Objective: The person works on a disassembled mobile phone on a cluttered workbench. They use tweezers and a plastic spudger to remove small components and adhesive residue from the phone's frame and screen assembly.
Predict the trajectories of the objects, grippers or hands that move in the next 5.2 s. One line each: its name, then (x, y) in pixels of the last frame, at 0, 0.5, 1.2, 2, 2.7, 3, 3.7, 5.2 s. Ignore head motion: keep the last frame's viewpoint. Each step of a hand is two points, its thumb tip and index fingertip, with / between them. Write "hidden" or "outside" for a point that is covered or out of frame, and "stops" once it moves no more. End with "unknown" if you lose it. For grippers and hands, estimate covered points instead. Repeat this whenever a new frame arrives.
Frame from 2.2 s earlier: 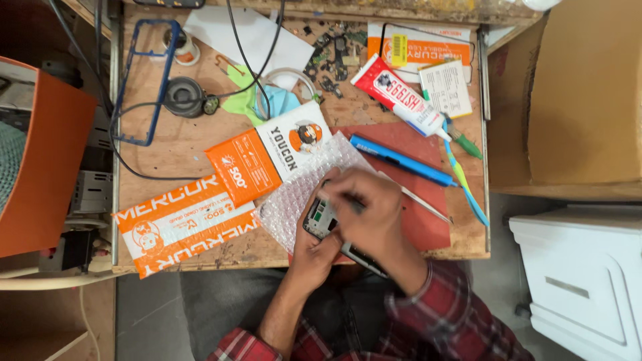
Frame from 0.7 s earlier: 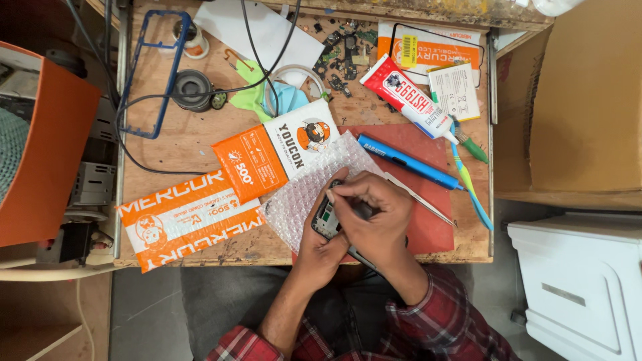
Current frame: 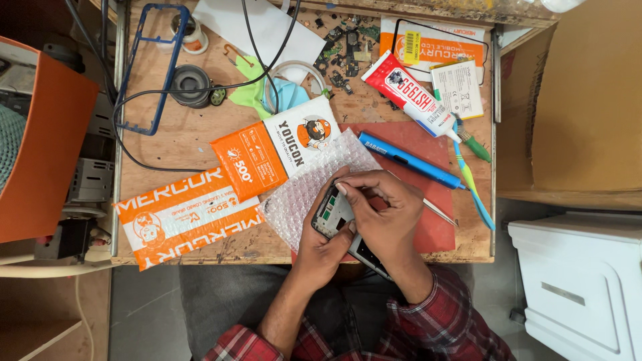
small metal scraper blade: (341, 188) (339, 189) (339, 191) (333, 196) (312, 227) hidden hidden (324, 215)
right hand: (343, 183)/(348, 179) (342, 185)/(347, 179) (343, 190)/(348, 182) (337, 193)/(342, 186) (321, 223)/(325, 218) (332, 210)/(336, 205) (323, 219)/(323, 210) (327, 214)/(332, 211)

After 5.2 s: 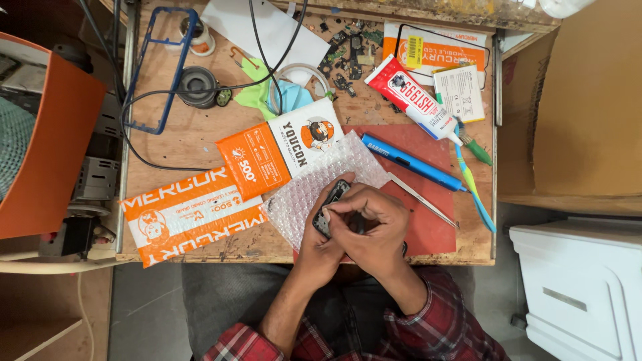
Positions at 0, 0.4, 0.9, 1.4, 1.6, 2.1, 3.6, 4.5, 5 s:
left hand: (358, 223)/(352, 177) (357, 215)/(350, 176) (357, 220)/(349, 176) (346, 216)/(349, 177) (352, 224)/(348, 177) (352, 216)/(347, 175) (352, 230)/(350, 181) (342, 233)/(349, 178) (342, 235)/(350, 179)
right hand: (329, 212)/(335, 209) (328, 212)/(334, 209) (331, 211)/(335, 207) (327, 212)/(334, 209) (331, 205)/(338, 203) (324, 214)/(333, 213) (337, 209)/(338, 216) (340, 199)/(341, 200) (348, 198)/(345, 207)

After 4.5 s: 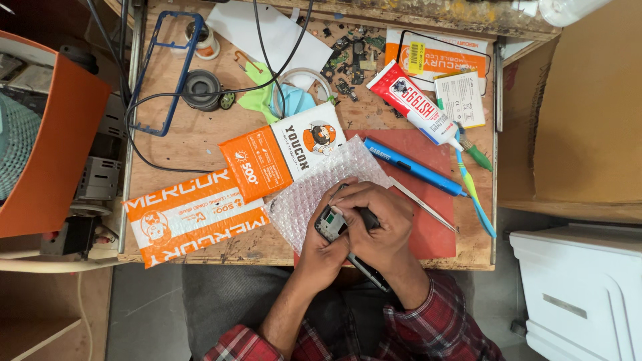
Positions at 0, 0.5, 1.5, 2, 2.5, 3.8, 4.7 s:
disassembled phone frame: (351, 233) (351, 233) (340, 215) (355, 226) (355, 227) (355, 229) (358, 238)
left hand: (343, 235)/(350, 181) (344, 237)/(351, 183) (355, 226)/(351, 182) (355, 221)/(352, 183) (356, 220)/(352, 181) (351, 216)/(353, 183) (353, 231)/(348, 185)
right hand: (342, 202)/(343, 202) (350, 201)/(347, 209) (345, 214)/(339, 214) (331, 214)/(335, 212) (328, 214)/(336, 213) (331, 211)/(338, 213) (356, 204)/(351, 197)

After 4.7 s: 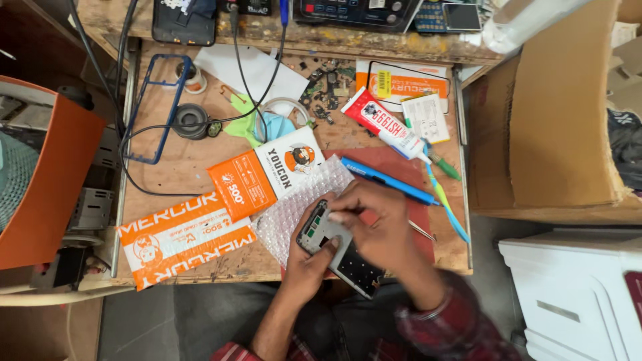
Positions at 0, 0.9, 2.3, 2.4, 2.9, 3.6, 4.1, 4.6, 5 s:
disassembled phone frame: (341, 249) (337, 251) (345, 254) (343, 250) (347, 255) (355, 294) (365, 346) (359, 336) (370, 327)
blue and green toothbrush: hidden (437, 196) (389, 215) (363, 238) (391, 269) (482, 242) (415, 246) (410, 248) (418, 254)
left hand: (336, 242)/(329, 199) (338, 242)/(326, 192) (342, 247)/(324, 188) (342, 243)/(325, 188) (345, 247)/(327, 189) (407, 338)/(386, 263) (249, 300)/(358, 246) (260, 284)/(347, 251) (276, 271)/(353, 246)
right hand: (335, 216)/(330, 208) (451, 223)/(445, 209) (415, 237)/(395, 216) (401, 264)/(377, 244) (413, 291)/(390, 263) (487, 263)/(488, 244) (421, 265)/(418, 238) (419, 262)/(413, 241) (424, 268)/(420, 244)

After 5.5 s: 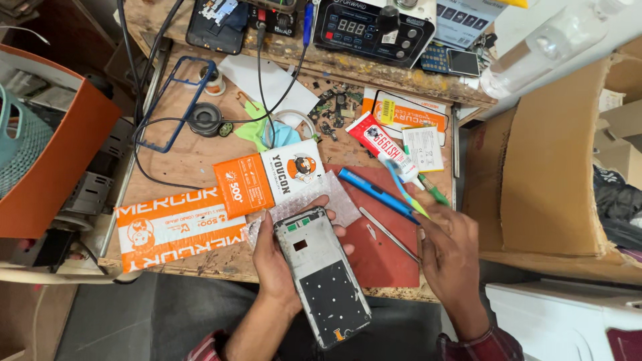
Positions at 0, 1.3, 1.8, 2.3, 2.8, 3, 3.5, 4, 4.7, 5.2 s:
disassembled phone frame: (321, 276) (323, 262) (323, 262) (324, 247) (321, 247) (324, 257) (323, 259) (326, 239) (330, 242) (325, 257)
blue and green toothbrush: (414, 204) (395, 195) stops
metal tweezers: (389, 234) (347, 215) (346, 220) (337, 218) (348, 209) (360, 198) (339, 207) (340, 215) (334, 227) (358, 207)
left hand: (263, 213)/(322, 200) (329, 237)/(325, 197) (328, 240)/(324, 198) (327, 236)/(326, 197) (328, 234)/(327, 196) (327, 238)/(326, 198) (324, 237)/(327, 198) (330, 236)/(326, 197) (334, 232)/(328, 198) (331, 238)/(325, 199)
right hand: (425, 232)/(417, 214) (314, 222)/(317, 214) (315, 224)/(315, 217) (309, 220)/(311, 218) (317, 214)/(318, 211) (321, 210)/(323, 205) (309, 218)/(312, 215) (311, 221)/(315, 220) (311, 225)/(310, 223) (328, 209)/(327, 209)

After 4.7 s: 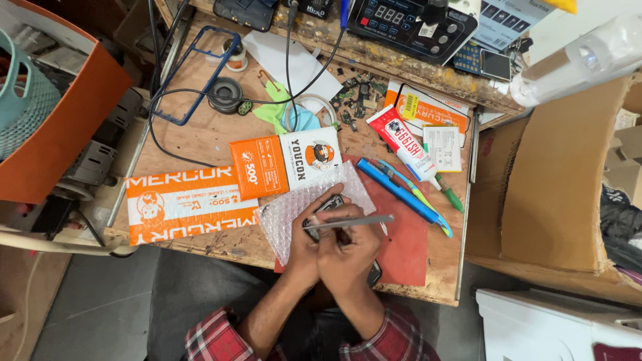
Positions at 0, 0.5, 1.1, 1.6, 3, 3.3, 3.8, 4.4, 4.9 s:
disassembled phone frame: (341, 236) (335, 251) (338, 236) (335, 249) (325, 232) (351, 233) (344, 232) (345, 234) (360, 231)
metal tweezers: (349, 222) (375, 203) (360, 210) (369, 205) (459, 267) (439, 271) (350, 257) (347, 254) (365, 245)
left hand: (347, 226)/(343, 192) (344, 232)/(341, 191) (341, 227)/(341, 192) (338, 235)/(342, 192) (332, 244)/(289, 223) (350, 262)/(327, 231) (302, 283)/(265, 235) (323, 283)/(291, 231) (331, 278)/(299, 226)
right hand: (326, 217)/(326, 214) (344, 203)/(345, 203) (333, 216)/(332, 214) (343, 200)/(347, 200) (471, 258)/(435, 235) (439, 247)/(408, 235) (329, 257)/(329, 244) (325, 251)/(327, 243) (343, 237)/(346, 230)

